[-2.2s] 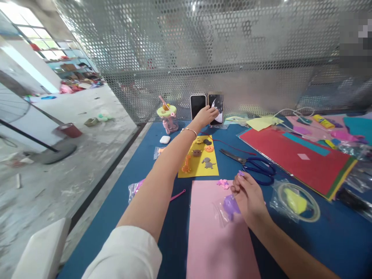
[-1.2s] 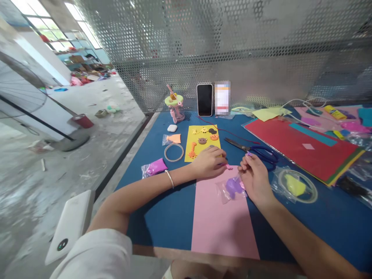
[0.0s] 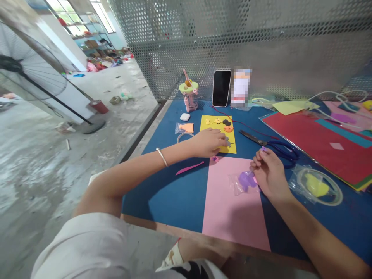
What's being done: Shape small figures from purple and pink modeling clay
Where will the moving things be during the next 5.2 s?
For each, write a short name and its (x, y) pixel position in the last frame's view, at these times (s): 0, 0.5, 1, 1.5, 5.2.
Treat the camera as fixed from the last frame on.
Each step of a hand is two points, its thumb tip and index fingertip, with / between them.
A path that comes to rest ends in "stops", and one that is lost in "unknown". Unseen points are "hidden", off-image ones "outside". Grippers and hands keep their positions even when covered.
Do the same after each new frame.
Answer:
small purple clay figure: (263, 150) (262, 149) (261, 150) (260, 150) (245, 159)
left hand: (219, 151)/(222, 149) (212, 160)/(210, 157) (210, 158)/(211, 158) (209, 155)/(209, 156) unknown
right hand: (259, 152)/(261, 153) (258, 153)/(260, 153) (257, 153)/(259, 154) (255, 153)/(258, 154) (243, 163)/(245, 161)

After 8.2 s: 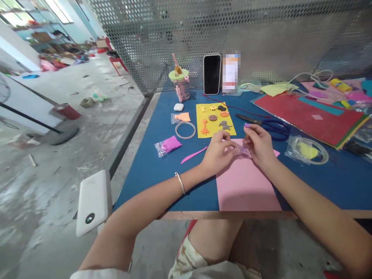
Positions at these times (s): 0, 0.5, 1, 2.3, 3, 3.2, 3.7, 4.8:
small purple clay figure: (246, 126) (241, 130) (243, 130) (237, 138) (239, 138) (238, 139) (241, 138) (238, 141)
left hand: (237, 150)/(238, 149) (242, 163)/(240, 166) (229, 138)/(233, 137) (235, 140)/(232, 137) (236, 143)/(233, 137) (236, 143)/(232, 137) (237, 143)/(234, 137) (238, 143)/(235, 142)
right hand: (243, 129)/(246, 129) (241, 131)/(243, 131) (241, 133)/(243, 132) (234, 141)/(236, 141) (236, 141)/(237, 140) stops

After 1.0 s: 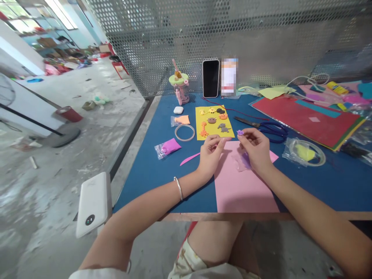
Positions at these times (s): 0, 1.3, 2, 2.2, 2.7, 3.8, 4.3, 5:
small purple clay figure: (240, 133) (234, 141) (236, 140) (235, 141) (238, 140) (235, 143) (241, 131) (247, 128)
left hand: (227, 140)/(230, 140) (232, 143)/(230, 140) (233, 145)/(230, 139) (233, 145)/(230, 140) (234, 145)/(231, 139) (235, 146)/(232, 144) (233, 163)/(235, 162) (241, 163)/(240, 165)
right hand: (238, 136)/(240, 135) (231, 144)/(234, 143) (234, 143)/(235, 143) (233, 145)/(233, 144) (235, 143)/(236, 142) (235, 145)/(235, 145) (241, 134)/(242, 134) (245, 130)/(247, 133)

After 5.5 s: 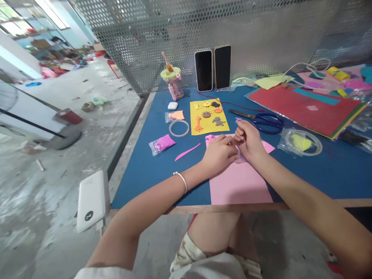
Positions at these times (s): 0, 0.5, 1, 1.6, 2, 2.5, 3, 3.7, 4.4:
small purple clay figure: (238, 120) (239, 121) (237, 121) (231, 125) (229, 126) (228, 126) (228, 126) (229, 129) (235, 123)
left hand: (236, 154)/(235, 158) (238, 153)/(239, 153) (227, 137)/(227, 137) (220, 135)/(223, 127) (221, 137)/(225, 128) (222, 139)/(226, 128) (223, 142)/(226, 129) (219, 135)/(223, 131) (216, 162)/(224, 162)
right hand: (236, 122)/(242, 127) (237, 122)/(242, 128) (235, 124)/(238, 125) (231, 128)/(232, 127) (231, 129)/(231, 127) (230, 130)/(230, 128) (229, 131)/(230, 129) (229, 133)/(230, 132) (231, 128)/(234, 127)

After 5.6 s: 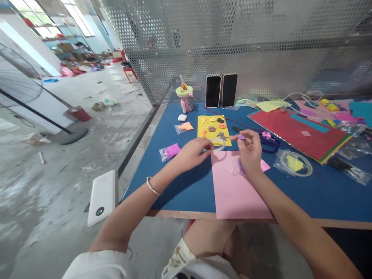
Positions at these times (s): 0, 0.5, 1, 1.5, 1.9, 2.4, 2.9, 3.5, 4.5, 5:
small purple clay figure: (242, 137) (240, 138) (236, 141) (236, 141) (237, 141) (244, 137) (243, 140) (241, 141) (310, 121) (301, 120)
small pink clay figure: (266, 135) (266, 135) (266, 135) (266, 135) (266, 135) (266, 135) (266, 135) (266, 135) (267, 133) (267, 124)
thin tape ring: (219, 150) hidden hidden hidden (233, 164) stops
white earbud case: (183, 117) (183, 117) (183, 117) (183, 117) (183, 117) (221, 171) (231, 198) stops
pink paper sheet: (239, 184) (249, 181) (245, 187) (241, 185) stops
left hand: (211, 150)/(212, 151) (229, 153)/(230, 149) (231, 157)/(232, 153) (228, 169)/(227, 161) (187, 118)/(182, 114) (218, 174)/(223, 160) (223, 174)/(224, 161) (228, 157)/(227, 155) (267, 133)/(261, 133) (267, 125)/(263, 122)
right hand: (238, 141)/(240, 135) (239, 141)/(243, 135) (235, 144)/(239, 138) (235, 146)/(238, 139) (236, 145)/(241, 138) (242, 141)/(247, 135) (242, 144)/(248, 136) (239, 144)/(248, 135) (308, 123)/(309, 127) (299, 123)/(299, 125)

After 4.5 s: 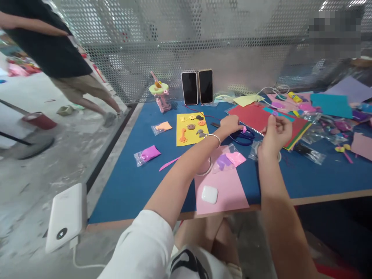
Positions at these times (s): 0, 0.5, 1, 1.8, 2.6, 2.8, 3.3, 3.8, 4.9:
small purple clay figure: (275, 114) (267, 114) (206, 148) (208, 145) (207, 146) (204, 151) (200, 150) stops
small pink clay figure: (243, 128) (239, 119) (188, 141) (192, 151) (194, 152) (193, 151) (193, 152) (192, 152) hidden
left hand: (243, 127)/(238, 128) (240, 120)/(237, 118) (191, 141)/(190, 135) (195, 150)/(196, 149) (193, 155)/(196, 150) (192, 155)/(196, 148) (195, 155)/(198, 147) (195, 150)/(198, 148) (197, 152)/(197, 151)
right hand: (273, 116)/(275, 119) (265, 116)/(267, 119) (206, 152)/(206, 147) (205, 149)/(204, 145) (204, 150)/(205, 146) (203, 153)/(206, 148) (201, 152)/(207, 148) (201, 149)/(206, 146) (203, 150)/(201, 149)

